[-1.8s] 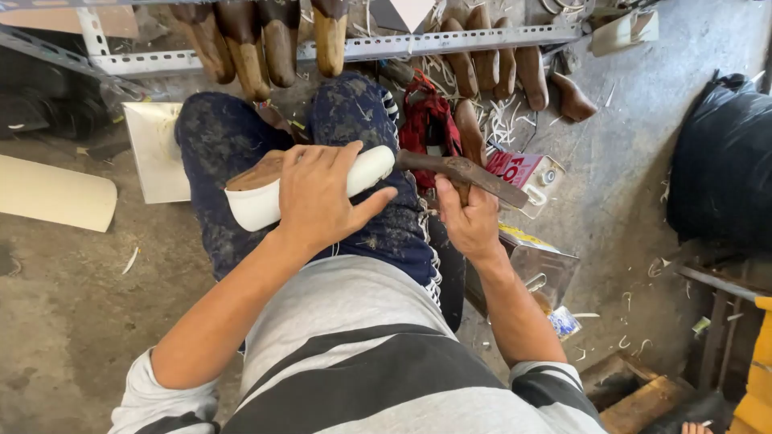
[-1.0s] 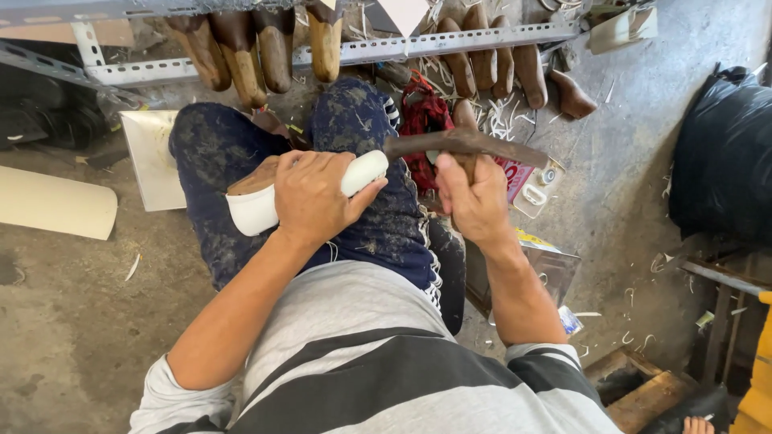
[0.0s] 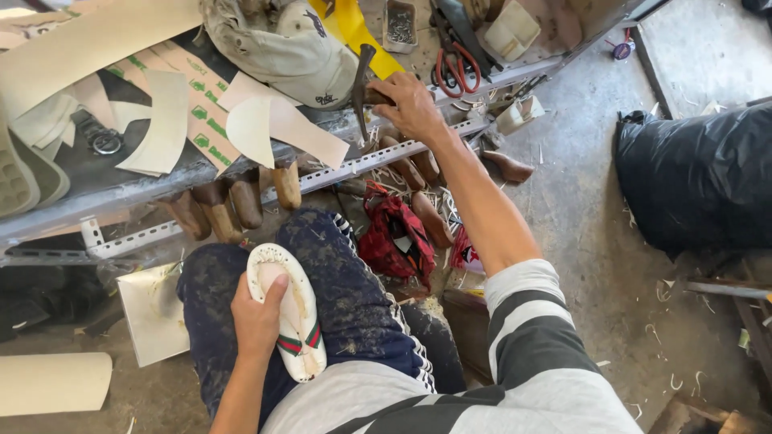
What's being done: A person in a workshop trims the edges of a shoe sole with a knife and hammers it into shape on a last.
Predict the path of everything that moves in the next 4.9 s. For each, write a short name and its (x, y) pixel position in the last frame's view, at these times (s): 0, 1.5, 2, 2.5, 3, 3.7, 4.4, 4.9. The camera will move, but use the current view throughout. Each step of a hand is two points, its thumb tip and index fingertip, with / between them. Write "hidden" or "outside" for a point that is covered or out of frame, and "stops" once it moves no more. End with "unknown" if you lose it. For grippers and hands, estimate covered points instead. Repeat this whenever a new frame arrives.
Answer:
white shoe on wooden last: (287, 311) (278, 294) stops
cobbler's hammer with wooden handle: (365, 92) (379, 108) stops
red patterned tool bag: (396, 236) (451, 228) (361, 297) (307, 276) (306, 266) (311, 257) (310, 258) (394, 255)
thin metal sharpening file: hidden hidden hidden hidden hidden hidden (280, 254) (613, 249)
left hand: (282, 277)/(272, 270) (341, 271)/(311, 230) (276, 333)/(288, 292) (214, 276)/(209, 262) (224, 266)/(215, 260) (228, 249)/(218, 249) (213, 253)/(209, 253) (431, 260)/(410, 277)
right hand: (374, 108)/(370, 85) (488, 225)/(477, 219) (410, 272)/(384, 291) (313, 355)/(319, 358) (306, 245)/(301, 236) (306, 241)/(297, 228) (300, 248)/(300, 238) (593, 265)/(588, 252)

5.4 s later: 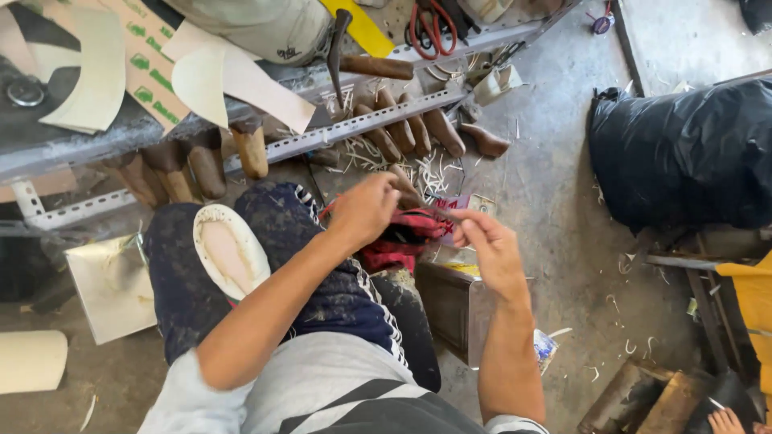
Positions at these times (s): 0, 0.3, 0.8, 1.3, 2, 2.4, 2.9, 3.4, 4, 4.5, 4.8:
red patterned tool bag: (396, 237) (380, 222) stops
thin metal sharpening file: (437, 212) (343, 233) (242, 217) (246, 227) (293, 344) (302, 358) (305, 351) (304, 351) (299, 333) (294, 318) (224, 225)
dark flat shoemaker's knife: (455, 17) (455, 17) outside (434, 120) (325, 336) (344, 350) (357, 346) (331, 343) (337, 312) (335, 342) (329, 293)
left hand: (394, 191)/(396, 184) (336, 254)/(329, 261) (236, 251)/(258, 258) (231, 258)/(247, 259) (264, 380)/(262, 369) (279, 392)/(273, 381) (279, 384)/(276, 372) (278, 382)/(274, 375) (273, 360)/(268, 358) (267, 350)/(267, 348) (207, 263)/(208, 279)
right hand: (465, 223)/(453, 213) (364, 206)/(350, 213) outside (428, 140)/(411, 136) (325, 339)/(329, 331) (348, 349)/(351, 346) (356, 358)/(357, 349) (339, 349)/(342, 337) (348, 332)/(361, 346) (344, 355)/(366, 360) (334, 301)/(338, 292)

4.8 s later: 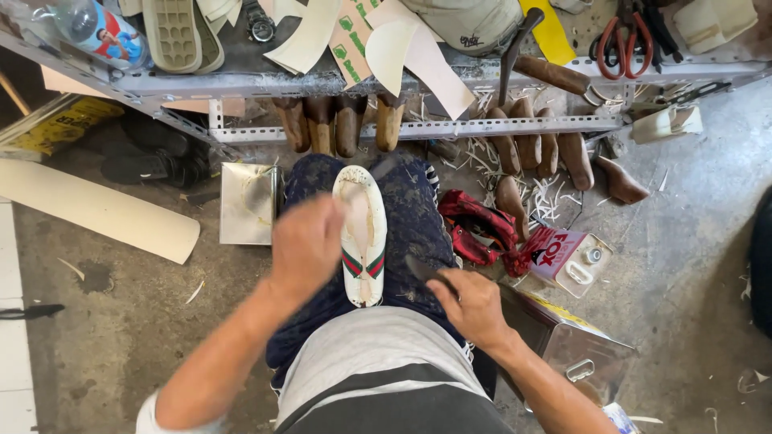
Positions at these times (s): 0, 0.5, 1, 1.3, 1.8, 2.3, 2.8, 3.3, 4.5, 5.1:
white shoe on wooden last: (361, 235) (361, 235) (377, 241) (376, 242) (377, 238) (380, 239) (380, 238) (379, 237) (383, 242) (384, 243)
dark flat shoemaker's knife: (428, 275) (481, 232) (427, 231) (415, 232) (410, 230) (410, 226) (406, 213) (405, 206) (401, 195) (405, 199)
left hand: (346, 208)/(339, 222) (354, 54)/(325, 16) (386, 208)/(378, 167) (375, 196)/(386, 176) (381, 194)/(391, 176) (384, 196)/(392, 177) (379, 193)/(388, 176) (375, 193)/(388, 178) (387, 202)/(389, 182) (387, 201)/(391, 182)
right hand: (429, 284)/(436, 277) (480, 244)/(475, 234) (433, 240)/(424, 246) (420, 240)/(413, 245) (417, 238)/(410, 243) (415, 234)/(412, 239) (410, 223)/(410, 232) (408, 214)/(411, 225) (404, 203)/(414, 209) (412, 204)/(420, 205)

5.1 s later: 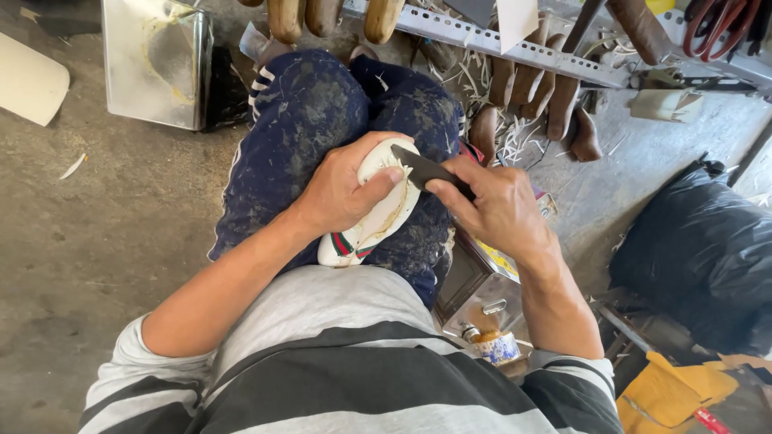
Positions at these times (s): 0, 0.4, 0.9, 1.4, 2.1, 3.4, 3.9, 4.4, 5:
dark flat shoemaker's knife: (426, 170) (429, 171) (428, 166) (415, 153) (430, 166) (452, 193) (434, 161) (398, 157) (435, 151)
left hand: (401, 166)/(409, 135) (401, 172)/(410, 137) (369, 158)/(411, 144) (347, 152)/(417, 153) (345, 150)/(419, 158) (385, 179)/(396, 122) (393, 161)/(396, 153) (382, 158)/(377, 153) (386, 154)/(363, 136)
right hand: (434, 182)/(443, 184) (439, 177)/(450, 182) (437, 171)/(457, 173) (426, 159)/(449, 154) (444, 176)/(464, 165) (462, 211)/(486, 210) (440, 185)/(437, 176) (405, 177)/(421, 176) (440, 168)/(444, 167)

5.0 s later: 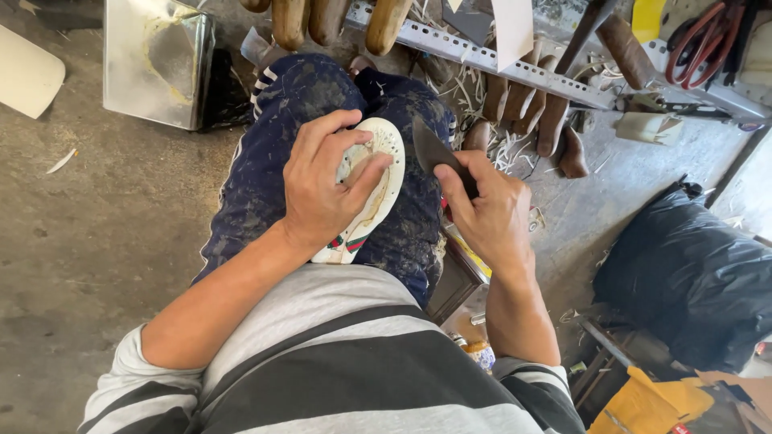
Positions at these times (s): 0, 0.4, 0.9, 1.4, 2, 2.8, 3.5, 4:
white shoe on wooden last: (362, 193) (366, 182) (373, 180) (373, 182) (372, 183) (369, 190) (370, 194) (368, 206)
dark flat shoemaker's knife: (435, 153) (414, 131) (397, 132) (383, 115) (388, 135) (481, 141) (477, 154) (725, 33)
left hand: (389, 153)/(367, 134) (378, 159)/(366, 143) (378, 146)/(375, 145) (385, 154)/(383, 153) (388, 160)/(385, 160) (393, 176)/(373, 137) (397, 201)/(364, 127) (382, 197)/(378, 114)
right hand: (440, 169)/(444, 170) (425, 143)/(432, 144) (414, 132)/(430, 140) (393, 113)/(416, 115) (403, 140)/(424, 135) (480, 153)/(498, 156) (475, 173)/(471, 162) (693, 63)/(738, 34)

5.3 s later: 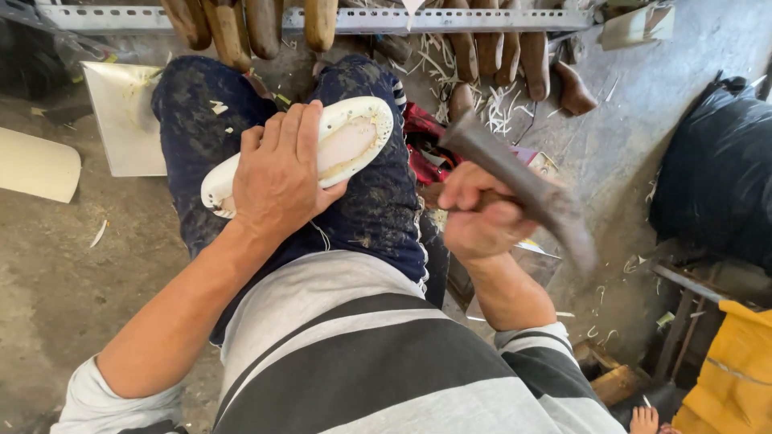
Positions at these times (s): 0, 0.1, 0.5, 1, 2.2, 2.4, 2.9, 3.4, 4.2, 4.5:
white shoe on wooden last: (298, 158) (296, 160) (296, 159) (298, 154) (297, 154) (297, 160) (303, 180) (301, 181) (310, 214) (304, 228)
cobbler's hammer with wooden handle: (519, 183) (418, 142) (435, 139) (440, 133) (404, 177) (453, 163) (470, 174) (459, 161) (452, 172) (473, 241)
left hand: (344, 170)/(315, 102) (343, 180)/(316, 102) (343, 172)/(315, 104) (342, 171)/(315, 101) (345, 172)/(316, 98) (350, 190)/(316, 103) (381, 190)/(355, 143) (389, 170)/(354, 151) (354, 248)/(332, 192) (348, 264)/(331, 216)
right hand: (516, 205)/(468, 202) (393, 149)/(405, 158) (405, 140)/(410, 135) (407, 143)/(417, 133) (382, 174)/(392, 170) (418, 168)/(427, 165) (452, 183)/(439, 195) (415, 172)/(424, 171) (422, 184)/(433, 232) (424, 257)/(429, 234)

